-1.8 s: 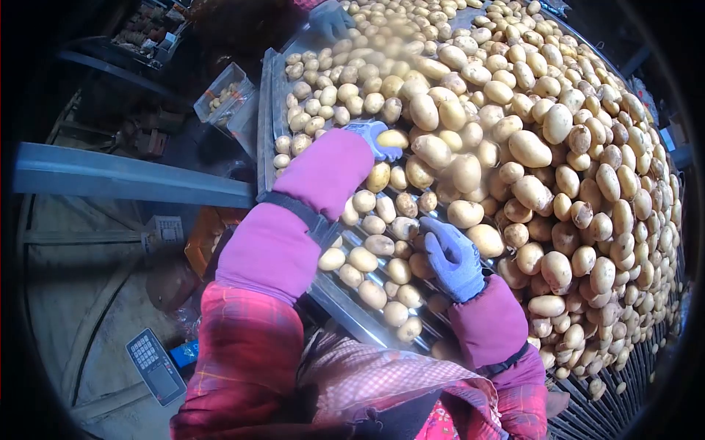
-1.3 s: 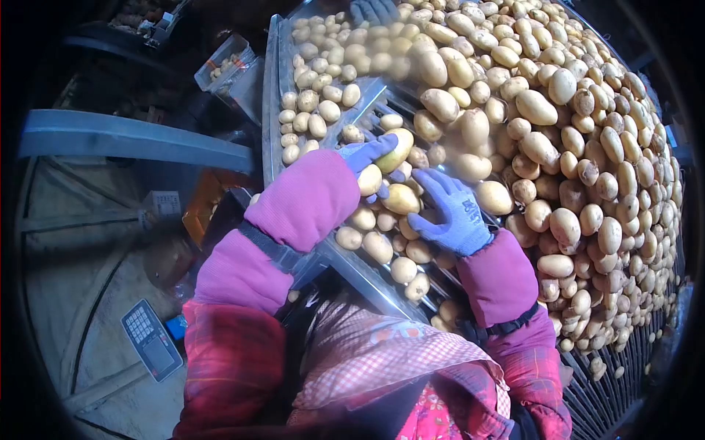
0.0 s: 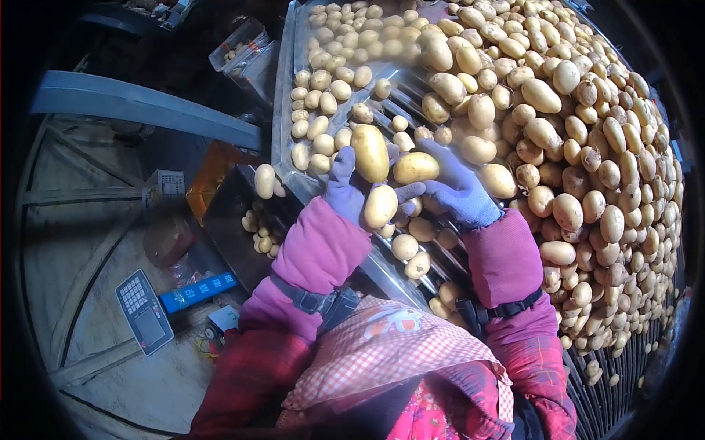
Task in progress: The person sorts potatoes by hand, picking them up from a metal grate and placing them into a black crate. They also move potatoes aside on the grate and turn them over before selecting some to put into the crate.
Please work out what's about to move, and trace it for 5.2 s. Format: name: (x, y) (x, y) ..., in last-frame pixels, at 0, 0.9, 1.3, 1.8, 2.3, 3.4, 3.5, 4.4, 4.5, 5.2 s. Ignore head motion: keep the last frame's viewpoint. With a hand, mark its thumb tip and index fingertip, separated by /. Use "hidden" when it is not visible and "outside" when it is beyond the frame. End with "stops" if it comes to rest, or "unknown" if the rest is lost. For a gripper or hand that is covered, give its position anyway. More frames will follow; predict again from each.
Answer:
small pale oval potato: (380, 207) (383, 198) (397, 182) (345, 212) (345, 212) hidden hidden hidden hidden hidden
long yellow potato: (370, 153) (370, 149) (388, 134) (314, 142) (216, 75) hidden hidden hidden hidden hidden
greenish yellow potato: (416, 168) (402, 169) (416, 151) (364, 156) (255, 85) hidden hidden hidden hidden hidden
large smooth pale potato: hidden (397, 79) (397, 79) (397, 79) (397, 79) (390, 84) (387, 99) (391, 131) (411, 144) (351, 159)
round blemished potato: hidden hidden hidden hidden hidden hidden hidden (451, 131) (451, 131) (342, 118)
small tan potato: hidden hidden hidden (431, 168) (431, 163) (424, 166) (423, 168) (418, 171) (414, 180) (425, 169)
left hand: (331, 144)/(396, 142) (337, 143)/(389, 144) (360, 129)/(413, 130) (285, 141)/(326, 130) (207, 86)/(223, 89) (373, 57)/(403, 62) (375, 64)/(402, 75) (398, 135)/(414, 116) (435, 135)/(441, 118) (305, 109)/(368, 100)
right hand: (421, 189)/(421, 142) (429, 175)/(416, 149) (403, 200)/(403, 158) (428, 183)/(436, 154) (430, 180)/(437, 153) (418, 181)/(429, 155) (418, 182)/(428, 156) (415, 178)/(421, 162) (411, 191)/(417, 172) (422, 179)/(427, 161)

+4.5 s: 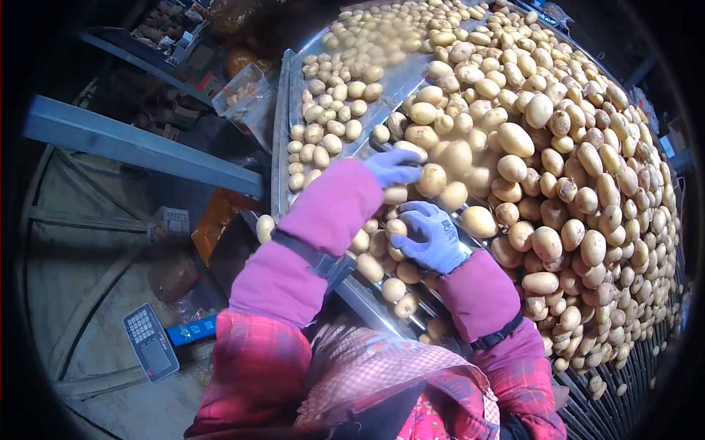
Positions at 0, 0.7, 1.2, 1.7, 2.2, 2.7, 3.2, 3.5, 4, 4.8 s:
large smooth pale potato: (394, 195) (339, 214) (254, 251) (228, 240) (214, 246) (185, 258) hidden hidden hidden hidden
round blemished potato: (431, 179) (329, 179) (245, 220) (211, 226) (200, 234) (206, 229) (214, 224) (195, 162) hidden hidden
small tan potato: (397, 229) (406, 218) (422, 211) (424, 207) (447, 195) (440, 195) (441, 195) (417, 205) hidden hidden
oval yellow potato: hidden hidden hidden hidden hidden hidden hidden hidden (253, 272) (263, 285)
left hand: (415, 186)/(422, 168) (296, 171)/(351, 161) (220, 225)/(250, 196) (198, 234)/(220, 215) (189, 240)/(203, 228) (169, 262)/(177, 241) (190, 215)/(214, 200) (188, 184)/(225, 164) (233, 265)/(250, 251) (244, 276)/(236, 264)
right hand: (394, 239)/(400, 221) (404, 228)/(409, 211) (424, 214)/(425, 204) (422, 206)/(429, 206) (449, 188)/(448, 192) (442, 184)/(437, 194) (442, 188)/(439, 196) (423, 201)/(423, 201) (391, 224)/(396, 209) (438, 259)/(443, 234)

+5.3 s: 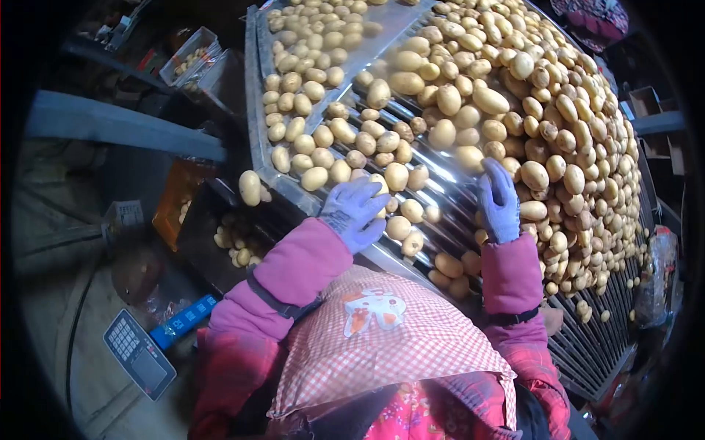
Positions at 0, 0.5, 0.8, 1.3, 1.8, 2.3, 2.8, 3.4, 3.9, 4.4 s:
long tan potato: (469, 159) (443, 174) (421, 162) (371, 168) (169, 203) hidden hidden hidden hidden hidden
left hand: (375, 214)/(381, 191) (377, 193)/(380, 175) (404, 181)/(411, 160) (350, 164)/(368, 142) (158, 202)/(166, 198) (365, 209)/(370, 185) (374, 203)/(378, 169) (375, 202)/(377, 168) (371, 183)/(364, 155) (373, 173)/(366, 141)
right hand: (482, 180)/(484, 161) (456, 186)/(462, 166) (433, 170)/(431, 145) (432, 174)/(403, 149) (453, 179)/(439, 172) (441, 234)/(436, 229) (448, 140)/(452, 114) (464, 115)/(477, 92) (395, 141)/(407, 106) (408, 195)/(406, 157)

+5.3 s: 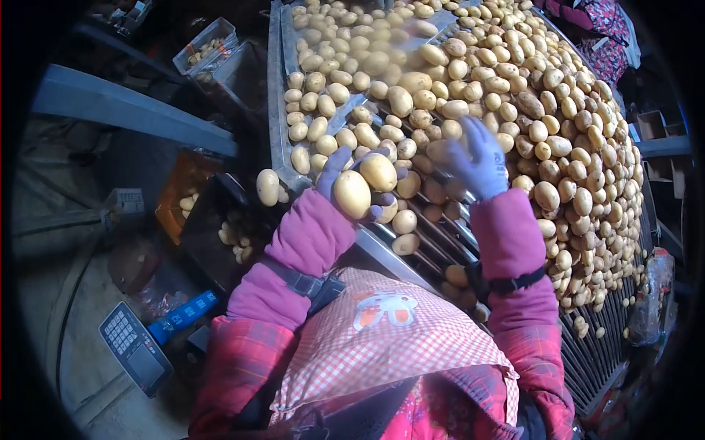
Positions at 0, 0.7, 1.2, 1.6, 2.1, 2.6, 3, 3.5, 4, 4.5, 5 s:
pale oval potato: (351, 195) (348, 194) (353, 198) (308, 212) (232, 264) (230, 271) hidden hidden hidden hidden hidden
round yellow potato: (378, 172) (380, 180) (389, 194) (344, 196) (238, 249) (236, 260) hidden hidden hidden hidden hidden
round pale potato: hidden hidden hidden (318, 170) (218, 249) hidden hidden hidden hidden hidden hidden
pale scuffed potato: hidden hidden hidden hidden hidden hidden hidden (399, 96) (404, 96) (383, 122) (399, 110)
left hand: (337, 142)/(392, 149) (326, 145)/(373, 140) (339, 147)/(387, 145) (287, 166)/(327, 155) (206, 258)/(219, 245) (225, 274)/(223, 262) (186, 238)/(190, 229) (396, 109)/(384, 101) (415, 108)/(389, 77) (356, 101)/(389, 103) (398, 98)/(402, 94)
right hand: (442, 151)/(453, 118) (449, 173)/(449, 145) (400, 159)/(402, 125) (421, 174)/(426, 152) (429, 168)/(432, 152) (442, 147)/(445, 142) (432, 152)/(439, 145) (431, 156)/(435, 150) (435, 152)/(436, 144) stops

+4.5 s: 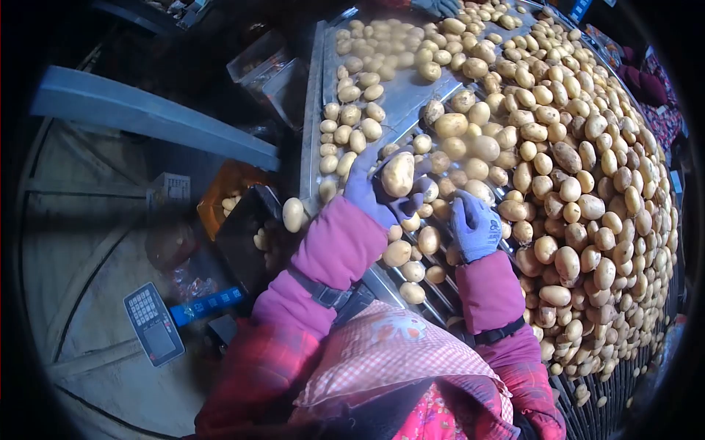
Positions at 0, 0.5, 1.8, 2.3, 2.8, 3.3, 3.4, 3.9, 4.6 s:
pale scuffed potato: (398, 174) (416, 161) (288, 192) hidden hidden hidden hidden hidden hidden
large spotted yellow potato: (451, 125) (451, 125) (301, 163) hidden hidden hidden hidden hidden hidden
pale oval potato: hidden hidden hidden hidden hidden hidden (395, 196) (370, 211) (354, 222)
left hand: (374, 148)/(409, 151) (417, 148)/(425, 142) (261, 161)/(299, 139) (204, 204)/(219, 196) (408, 250)/(413, 233) (400, 223)/(404, 207) (386, 203)/(395, 195) (350, 180)/(372, 184) (335, 180)/(369, 181)
right hand: (456, 203)/(458, 193) (457, 203)/(459, 193) (453, 203)/(455, 192) (454, 202)/(460, 192) (473, 218)/(479, 195) (430, 188)/(433, 157) (415, 185)/(420, 153) (431, 135)/(439, 110) (455, 114)/(468, 91)

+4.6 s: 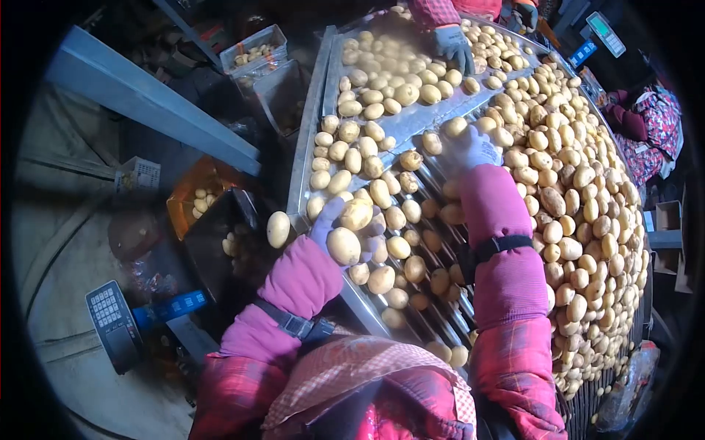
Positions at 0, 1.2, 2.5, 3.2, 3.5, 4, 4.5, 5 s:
pale oval potato: (344, 245) (344, 242) (249, 297) (216, 260) hidden hidden hidden hidden
mottled yellow potato: (355, 214) (348, 207) (253, 259) (209, 252) hidden hidden hidden hidden
oblong yellow potato: hidden (375, 233) (285, 264) (221, 249) hidden hidden hidden hidden
left hand: (328, 199)/(363, 204) (332, 196)/(366, 192) (227, 256)/(262, 257) (200, 274)/(210, 264) (190, 258)/(207, 253) (366, 277)/(370, 241) (379, 253)/(383, 220) (373, 250)/(379, 216)
right hand: (453, 146)/(469, 126) (452, 180)/(465, 170) (314, 270)/(312, 229) (344, 292)/(342, 260) (339, 296)/(341, 262) (423, 201)/(434, 177) (424, 156)/(432, 136) (396, 99)/(403, 87)

